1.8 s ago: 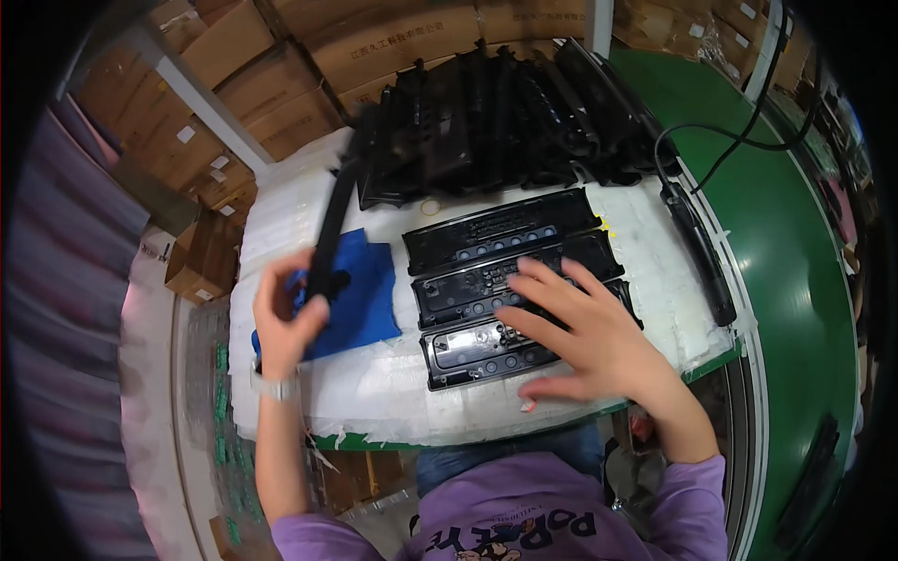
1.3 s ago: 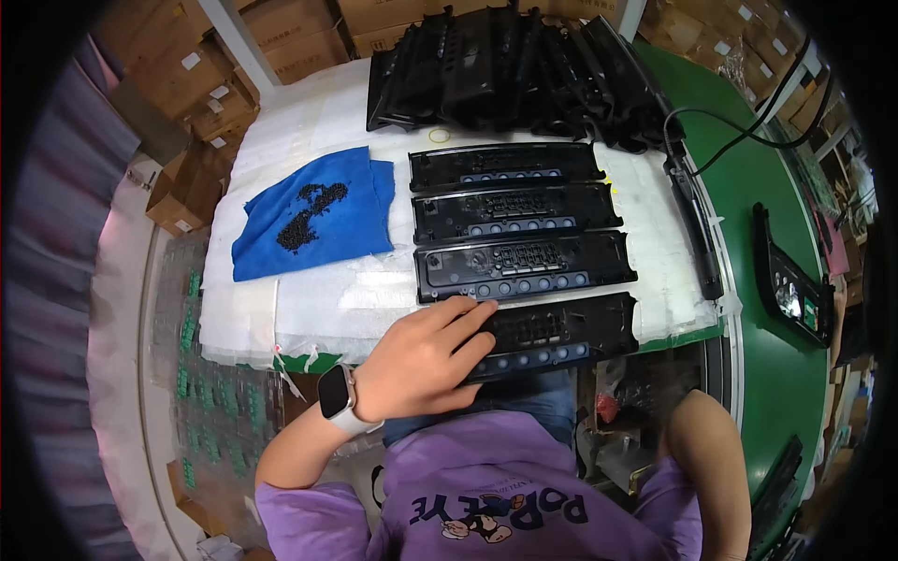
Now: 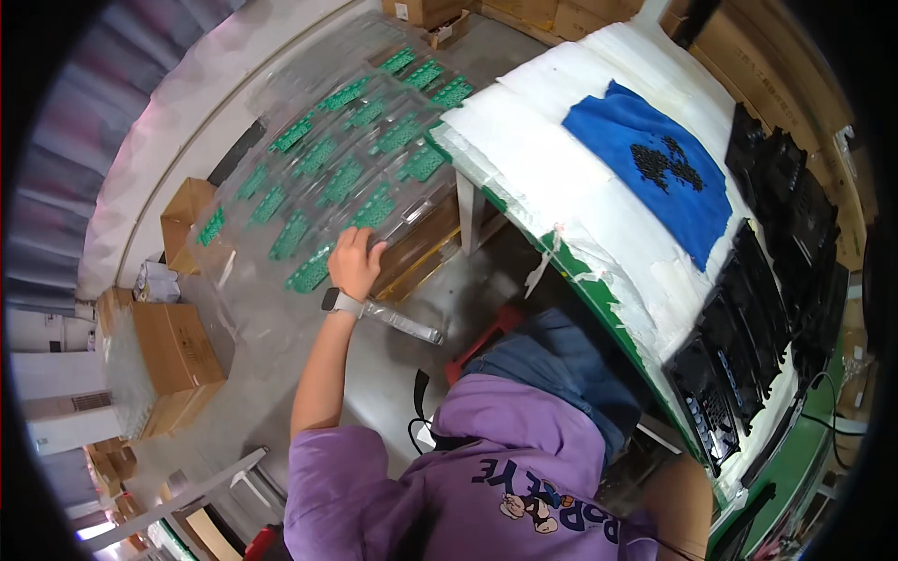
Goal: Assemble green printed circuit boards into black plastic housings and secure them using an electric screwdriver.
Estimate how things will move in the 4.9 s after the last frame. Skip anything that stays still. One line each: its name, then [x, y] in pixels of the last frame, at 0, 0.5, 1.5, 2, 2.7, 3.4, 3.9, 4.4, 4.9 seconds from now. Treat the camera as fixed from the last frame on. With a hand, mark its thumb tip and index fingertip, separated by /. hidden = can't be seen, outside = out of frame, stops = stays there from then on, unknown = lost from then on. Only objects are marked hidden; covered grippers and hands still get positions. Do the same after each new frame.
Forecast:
clear plastic tray: [309, 224] [318, 252] [346, 339] [360, 315] [363, 280] [363, 267] [354, 265] [231, 317] [387, 332]
green printed circuit board: hidden hidden hidden [265, 234] [278, 223] [300, 154] [270, 166] [263, 386] [374, 346]
left hand: [382, 245]/[371, 234] [427, 225]/[412, 216] [263, 351]/[252, 347] [247, 225]/[249, 236] [280, 214]/[265, 228] [302, 147]/[288, 153] [266, 161]/[265, 164] [253, 387]/[258, 381] [363, 347]/[374, 343]
right hand: [609, 522]/[635, 497] [400, 319]/[414, 294] [435, 287]/[437, 288] [435, 300]/[440, 300] [437, 309]/[442, 307] [435, 315]/[440, 311] [418, 331]/[425, 310] [319, 385]/[312, 367] [390, 392]/[378, 368]

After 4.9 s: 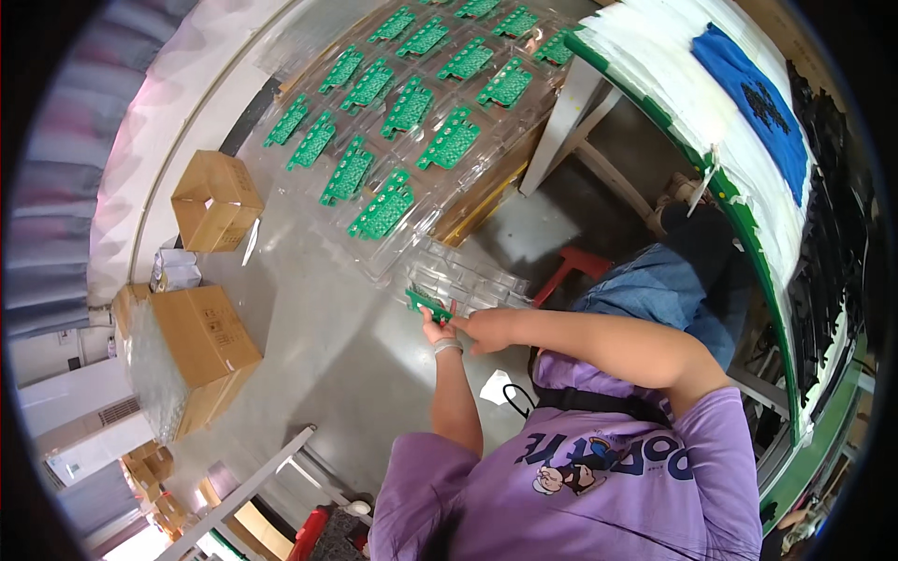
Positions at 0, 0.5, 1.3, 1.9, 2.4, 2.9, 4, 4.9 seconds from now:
green printed circuit board: [429, 304] [353, 339] [857, 308] [870, 282] hidden hidden [865, 250] [845, 229]
green printed circuit board: hidden hidden [861, 283] [856, 243] [850, 216] hidden hidden hidden
left hand: [418, 308]/[429, 301] [341, 335]/[353, 325] [846, 310]/[847, 299] [863, 238]/[857, 268] [854, 188]/[850, 198] unknown
right hand: [476, 353]/[455, 327] [502, 331]/[488, 311] [839, 327]/[849, 322] [859, 291]/[855, 292] unknown

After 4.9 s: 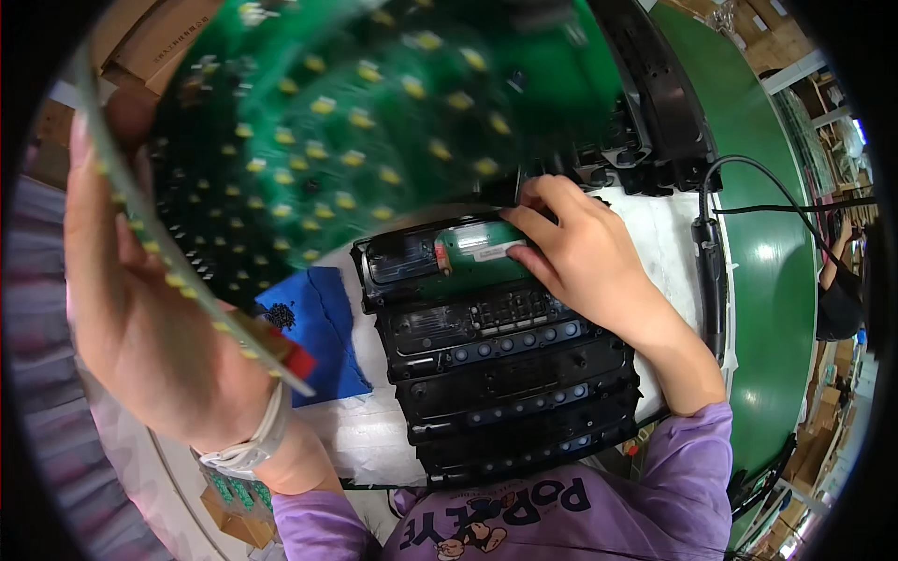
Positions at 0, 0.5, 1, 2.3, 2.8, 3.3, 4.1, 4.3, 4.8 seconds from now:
green printed circuit board: [379, 119] [180, 115] [293, 106] [539, 217] [513, 330] stops
green printed circuit board: [175, 259] [105, 277] [181, 250] [447, 206] [259, 237] [301, 231] [540, 343] [550, 331] [519, 399]
left hand: [74, 228]/[98, 113] [83, 218]/[92, 131] [111, 157]/[138, 89] [404, 143]/[461, 129] [240, 152]/[334, 112] [306, 143]/[387, 120] [580, 267]/[614, 236] [548, 192]/[563, 161] [474, 268]/[581, 220]
right hand: [525, 243]/[516, 225] [539, 266]/[530, 251] [543, 259]/[537, 249] [631, 242]/[609, 227] [550, 317]/[540, 300] [546, 324]/[535, 300] [603, 319]/[571, 291] [613, 349]/[611, 325] [541, 393]/[525, 377]

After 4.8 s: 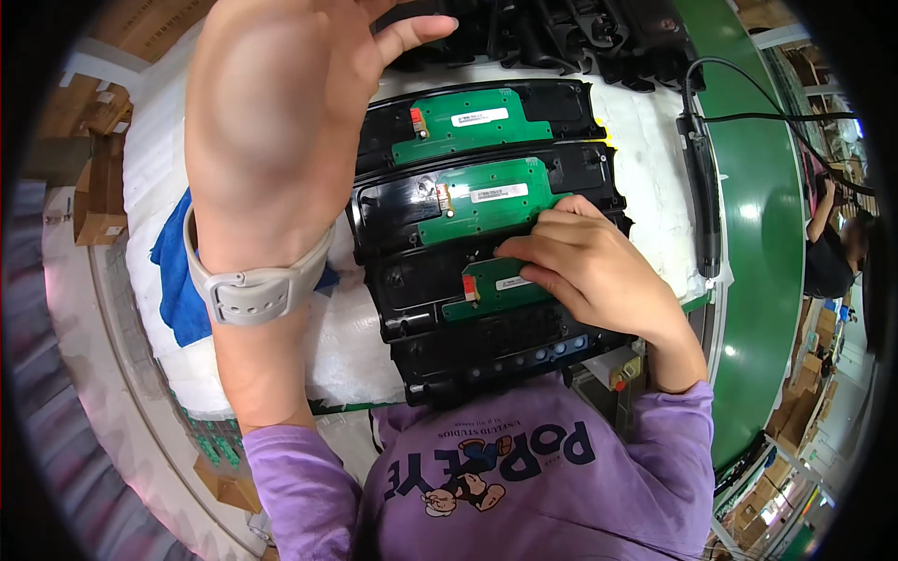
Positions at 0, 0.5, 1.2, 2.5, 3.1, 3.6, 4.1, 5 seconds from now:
black electric screwdriver: [703, 196] [703, 196] [703, 196] [781, 236] hidden hidden [719, 12] [641, 41]
right hand: [533, 276]/[514, 254] [537, 277]/[532, 231] [577, 256]/[591, 237] [780, 257]/[760, 190] unknown

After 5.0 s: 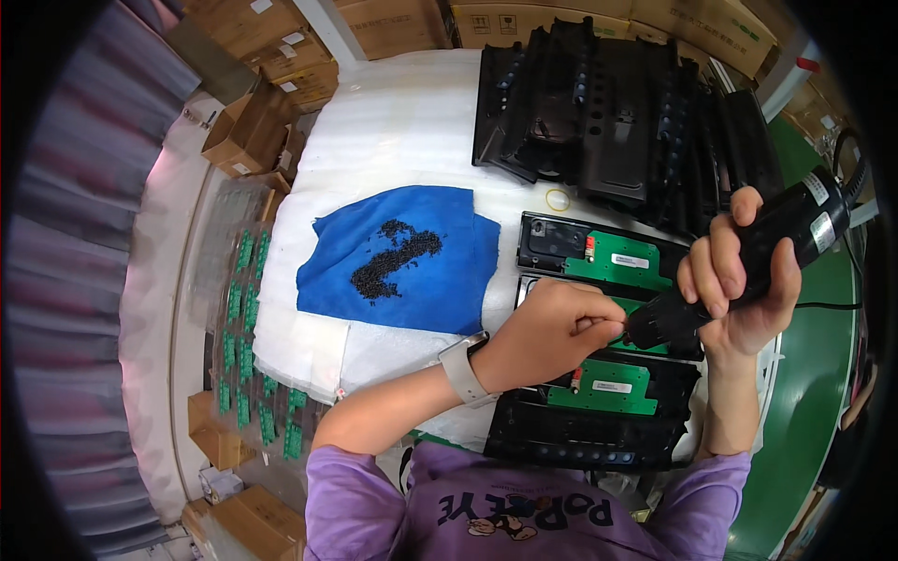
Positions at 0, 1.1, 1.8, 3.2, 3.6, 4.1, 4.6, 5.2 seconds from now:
black electric screwdriver: [741, 261] [755, 275] [751, 275] [784, 215] [763, 192] [805, 244] [792, 264] [767, 207]
left hand: [614, 328]/[612, 328] [612, 317]/[625, 308] [611, 331]/[617, 322] [574, 248]/[581, 257] [569, 251]/[575, 256] [589, 275]/[587, 281] [599, 302]/[599, 300] [544, 226]/[557, 218]
right hand: [795, 239]/[743, 209] [845, 262]/[809, 211] [836, 262]/[794, 209] [737, 196]/[732, 172] [694, 174]/[698, 192] [836, 234]/[808, 194] [829, 250]/[799, 208] [722, 190]/[716, 168]

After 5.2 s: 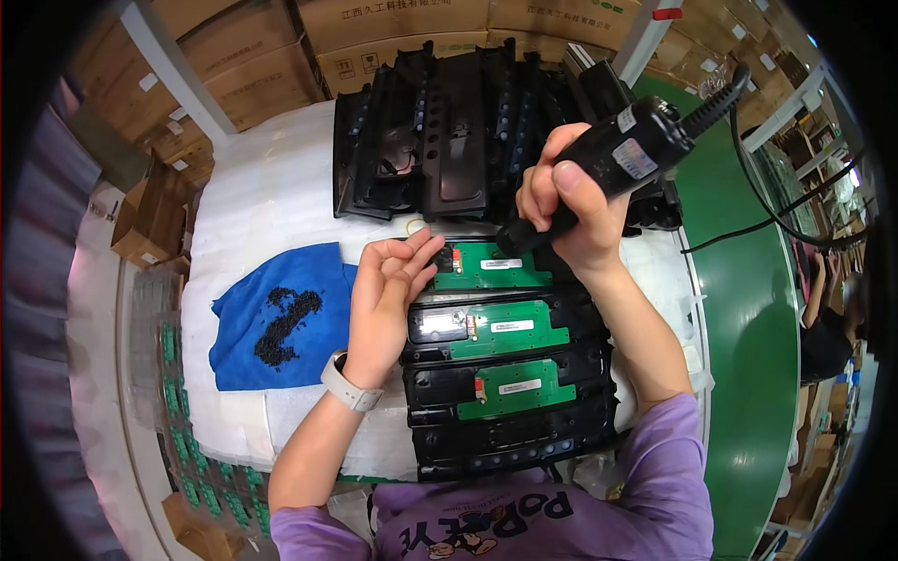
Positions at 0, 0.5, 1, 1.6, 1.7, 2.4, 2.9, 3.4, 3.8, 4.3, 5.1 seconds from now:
black electric screwdriver: [596, 171] [577, 170] [545, 154] [549, 184] [591, 174] [621, 201] [589, 188] [567, 195] [544, 205] [617, 212] [615, 208]
left hand: [403, 259]/[414, 248] [410, 257]/[421, 256] [409, 252]/[405, 245] [434, 265]/[428, 267] [431, 270]/[427, 268] [469, 318]/[469, 306] [395, 251]/[407, 237] [397, 247]/[409, 248] [395, 244]/[407, 250] [439, 274]/[440, 283] [430, 263]/[441, 264]
right hand: [555, 171]/[550, 151] [518, 180]/[524, 160] [485, 170]/[501, 182] [484, 211]/[494, 184] [541, 193]/[526, 169] [654, 161]/[608, 150] [539, 201]/[526, 178] [490, 225]/[502, 199] [463, 243]/[483, 220] [617, 220]/[569, 183] [643, 202]/[590, 175]

